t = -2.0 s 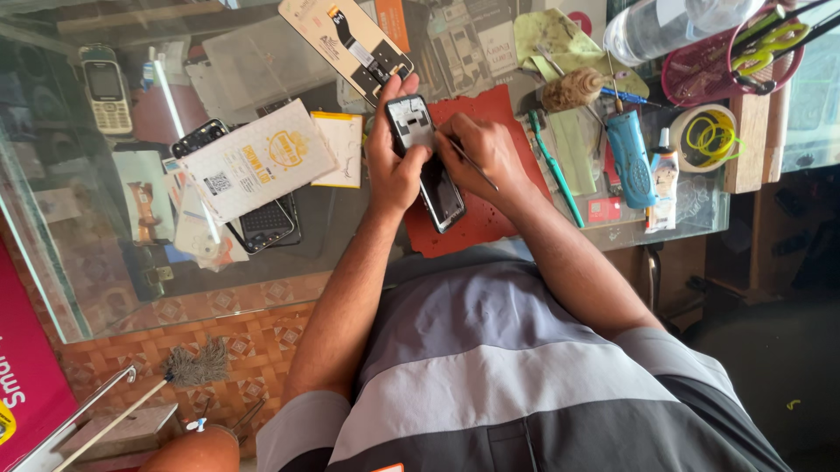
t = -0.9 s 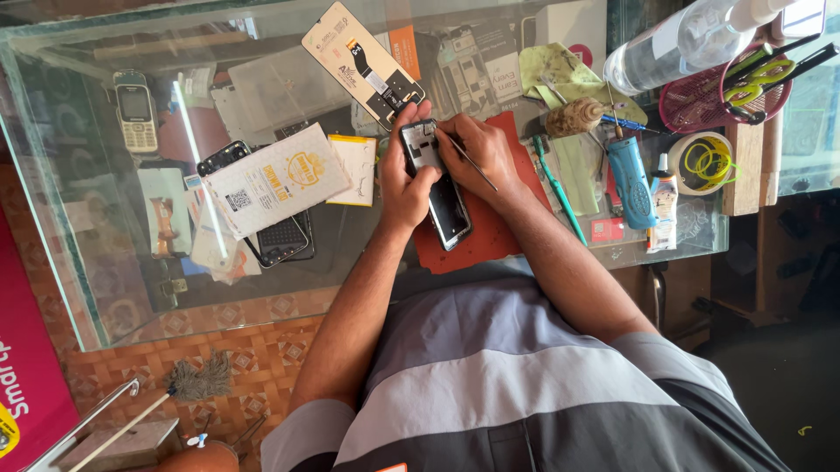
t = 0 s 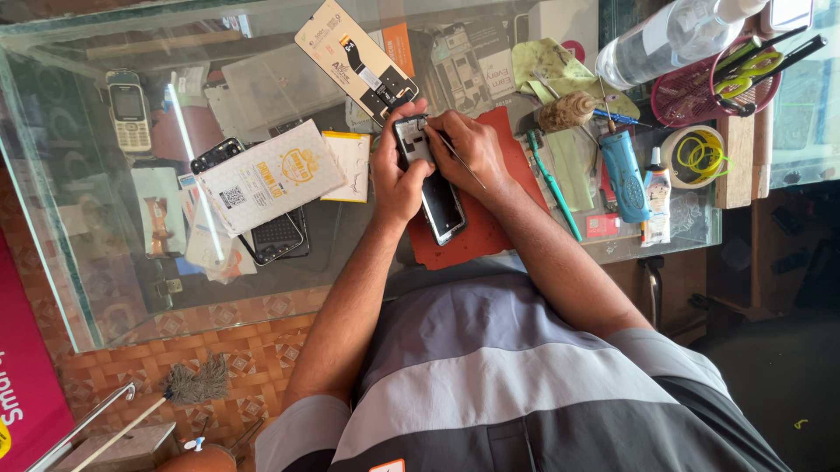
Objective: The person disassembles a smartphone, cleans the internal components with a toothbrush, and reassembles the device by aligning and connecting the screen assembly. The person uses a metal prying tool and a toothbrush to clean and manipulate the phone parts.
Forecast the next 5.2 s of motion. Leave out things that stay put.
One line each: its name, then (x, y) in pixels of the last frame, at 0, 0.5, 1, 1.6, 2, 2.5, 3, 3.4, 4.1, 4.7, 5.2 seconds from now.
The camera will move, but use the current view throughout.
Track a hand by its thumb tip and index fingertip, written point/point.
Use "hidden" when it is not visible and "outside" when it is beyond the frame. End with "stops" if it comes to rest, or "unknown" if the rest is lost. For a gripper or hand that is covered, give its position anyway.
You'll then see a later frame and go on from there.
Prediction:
opened smartphone body: (429, 178) (428, 175) (413, 183) (435, 212) (450, 243) (455, 244) (470, 238) (474, 235) (458, 223) (458, 226) (447, 236)
metal tweezers: (458, 160) (459, 158) (453, 184) (497, 261) (509, 264) (504, 260) (517, 257) (519, 252) (513, 247) (519, 238) (503, 244)
left hand: (419, 163)/(413, 104) (420, 161)/(412, 105) (406, 166)/(393, 115) (431, 202)/(420, 166) (453, 245)/(435, 239) (460, 244)/(444, 245) (475, 239)/(459, 241) (479, 237)/(465, 238) (474, 236)/(445, 235) (474, 241)/(440, 239) (463, 250)/(431, 247)
right hand: (426, 132)/(435, 128) (428, 131)/(434, 125) (426, 168)/(437, 167) (469, 245)/(477, 249) (481, 246)/(484, 248) (480, 242)/(489, 244) (490, 237)/(501, 237) (493, 232)/(504, 232) (496, 230)/(500, 218) (494, 217)/(504, 217) (483, 224)/(492, 223)

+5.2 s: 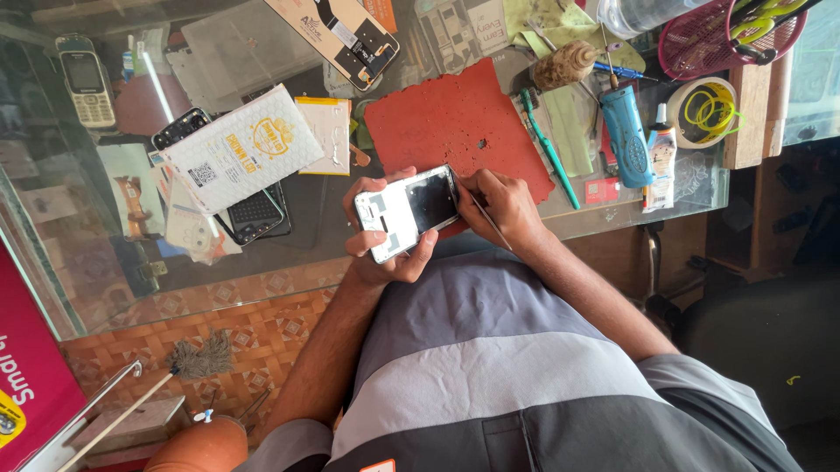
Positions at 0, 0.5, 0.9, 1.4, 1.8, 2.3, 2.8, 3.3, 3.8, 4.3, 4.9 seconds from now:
opened smartphone body: (407, 211) (393, 180) (384, 184) (426, 176) (428, 184) (420, 198) (420, 191) (409, 171) (410, 172) (416, 170) (427, 192)
metal tweezers: (487, 219) (488, 206) (493, 196) (474, 132) stops
stained brown needle-tip squeeze bottle: (563, 66) (563, 66) (563, 66) (566, 70) (491, 156) (485, 165) (504, 218) (513, 261) (509, 257) (526, 227) (552, 72)
left hand: (432, 229)/(382, 229) (409, 203)/(350, 169) (349, 156)/(347, 111) (419, 133)/(414, 130) (417, 142)/(413, 134) (409, 157)/(403, 154) (411, 151)/(406, 152) (390, 147)/(389, 135) (392, 146)/(392, 135) (396, 141)/(397, 131) (418, 159)/(415, 143)
right hand: (460, 193)/(472, 192) (456, 179)/(464, 176) (459, 168)/(461, 156) (555, 82)/(604, 51) (481, 176)/(502, 139) (468, 193)/(485, 160) (490, 242)/(505, 213) (501, 279)/(512, 245) (497, 272)/(509, 241) (520, 241)/(536, 214) (566, 140)/(610, 112)

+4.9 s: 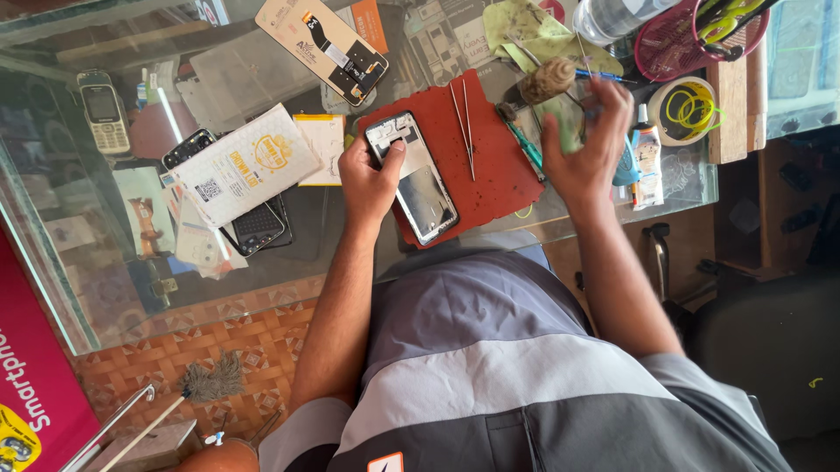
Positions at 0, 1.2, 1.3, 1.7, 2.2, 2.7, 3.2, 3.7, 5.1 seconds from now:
opened smartphone body: (411, 177) (338, 152) (328, 150) (324, 125) (335, 138) (394, 151) (392, 152) (394, 152) (373, 144)
green toothbrush: (528, 149) (517, 117) (509, 119) (478, 84) (479, 116) (427, 115) (405, 126) (467, 187) (477, 184)
left hand: (399, 143)/(396, 128) (300, 122)/(296, 102) (290, 123)/(289, 102) (289, 95)/(290, 71) (301, 109)/(298, 96) (376, 117)/(371, 104) (377, 119)/(373, 119) (377, 116)/(371, 122) (350, 136)/(326, 111)
right hand: (546, 116)/(588, 82) (520, 133)/(514, 103) (513, 134)/(506, 106) (488, 98)/(481, 74) (485, 134)/(481, 108) (439, 138)/(419, 98) (426, 147)/(397, 114) (479, 207)/(449, 172) (482, 210)/(464, 172)

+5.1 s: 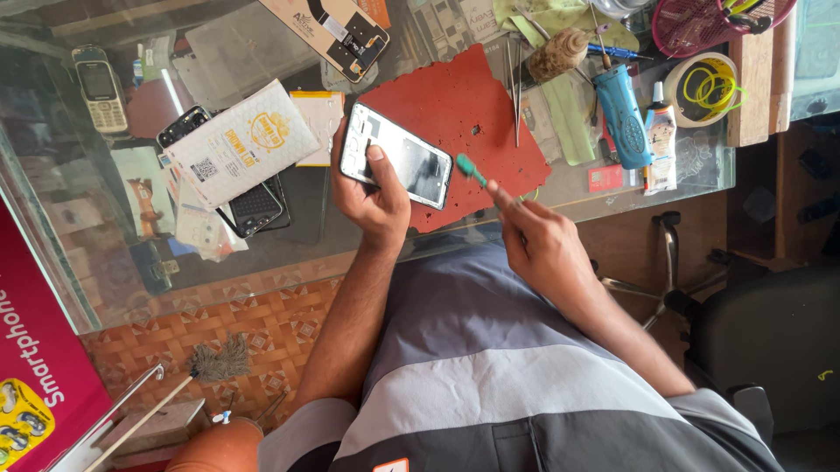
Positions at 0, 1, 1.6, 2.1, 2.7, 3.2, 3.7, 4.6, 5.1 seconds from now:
opened smartphone body: (396, 156) (405, 151) (416, 153) (417, 154) (417, 157) (410, 159) (435, 178) stops
green toothbrush: (501, 197) (467, 166) (446, 114) (478, 176) (508, 237) (500, 232) (494, 170) (473, 143) (463, 156)
left hand: (373, 149)/(348, 123) (390, 112)/(389, 106) (399, 114)/(399, 103) (403, 116)/(400, 118) (403, 119)/(400, 119) (391, 142)/(372, 110) (427, 140)/(426, 130) (430, 135)/(429, 124) (428, 137)/(426, 133)
right hand: (507, 224)/(490, 185) (482, 194)/(461, 153) (458, 143)/(436, 100) (493, 203)/(469, 161) (527, 259)/(498, 222) (512, 258)/(487, 222) (507, 203)/(491, 162) (480, 173)/(461, 133) (476, 182)/(456, 143)

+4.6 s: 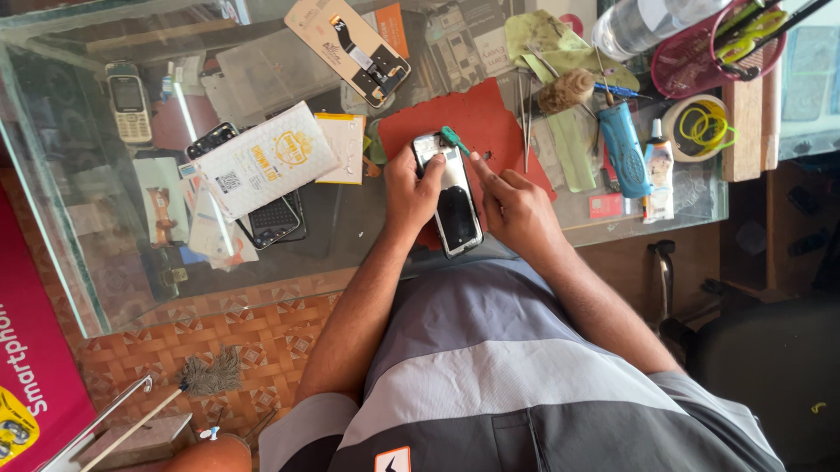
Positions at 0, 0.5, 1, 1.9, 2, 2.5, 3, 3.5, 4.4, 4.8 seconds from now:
opened smartphone body: (448, 193) (444, 192) (445, 195) (443, 174) (438, 169) (441, 165) (440, 162) (441, 161) (444, 168) (450, 166)
metal tweezers: (525, 122) (525, 122) (525, 122) (525, 122) (525, 122) (525, 122) (525, 122) (525, 122) (487, 115) (470, 112)
green toothbrush: (480, 164) (470, 174) (516, 263) (530, 224) (512, 244) (492, 193) (474, 153) (497, 203) (594, 166) (594, 166)
left hand: (440, 155)/(440, 145) (438, 157)/(436, 153) (435, 158)/(436, 141) (433, 138)/(425, 114) (427, 134)/(420, 110) (425, 127)/(417, 102) (427, 123)/(421, 99) (427, 120)/(422, 96) (435, 125)/(433, 100) (442, 124)/(439, 99)
right hand: (486, 192)/(470, 155) (482, 200)/(465, 163) (531, 290)/(509, 251) (538, 255)/(524, 215) (521, 270)/(503, 228) (504, 223)/(482, 181) (491, 185)/(466, 142) (519, 232)/(489, 191) (521, 129)/(518, 102) (497, 135)/(473, 104)

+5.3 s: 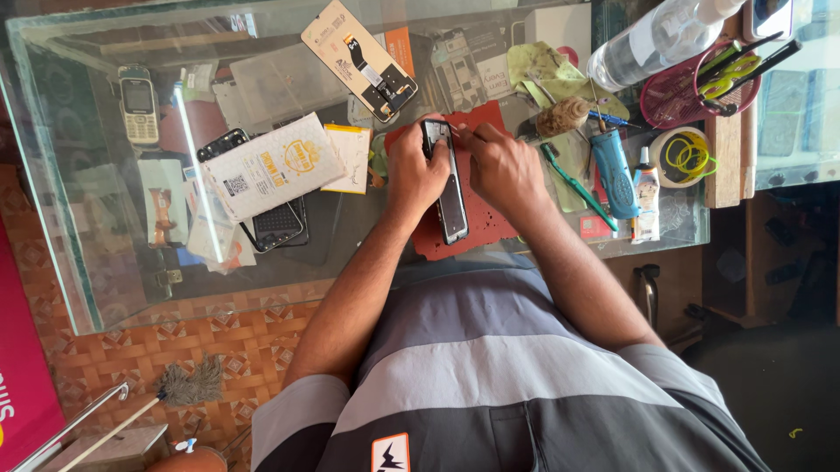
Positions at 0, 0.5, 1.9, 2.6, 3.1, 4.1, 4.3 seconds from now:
metal tweezers: (458, 131) (464, 172) (518, 235) (502, 227) (499, 226) (489, 198) (501, 196)
left hand: (440, 139)/(440, 118) (441, 139)/(439, 118) (436, 155)/(418, 93) (431, 156)/(424, 100) stops
right hand: (477, 151)/(459, 129) (487, 189)/(469, 180) (498, 211)/(497, 201) (479, 205)/(478, 199) (475, 204)/(471, 194) (465, 171)/(465, 173) (469, 173)/(467, 177)

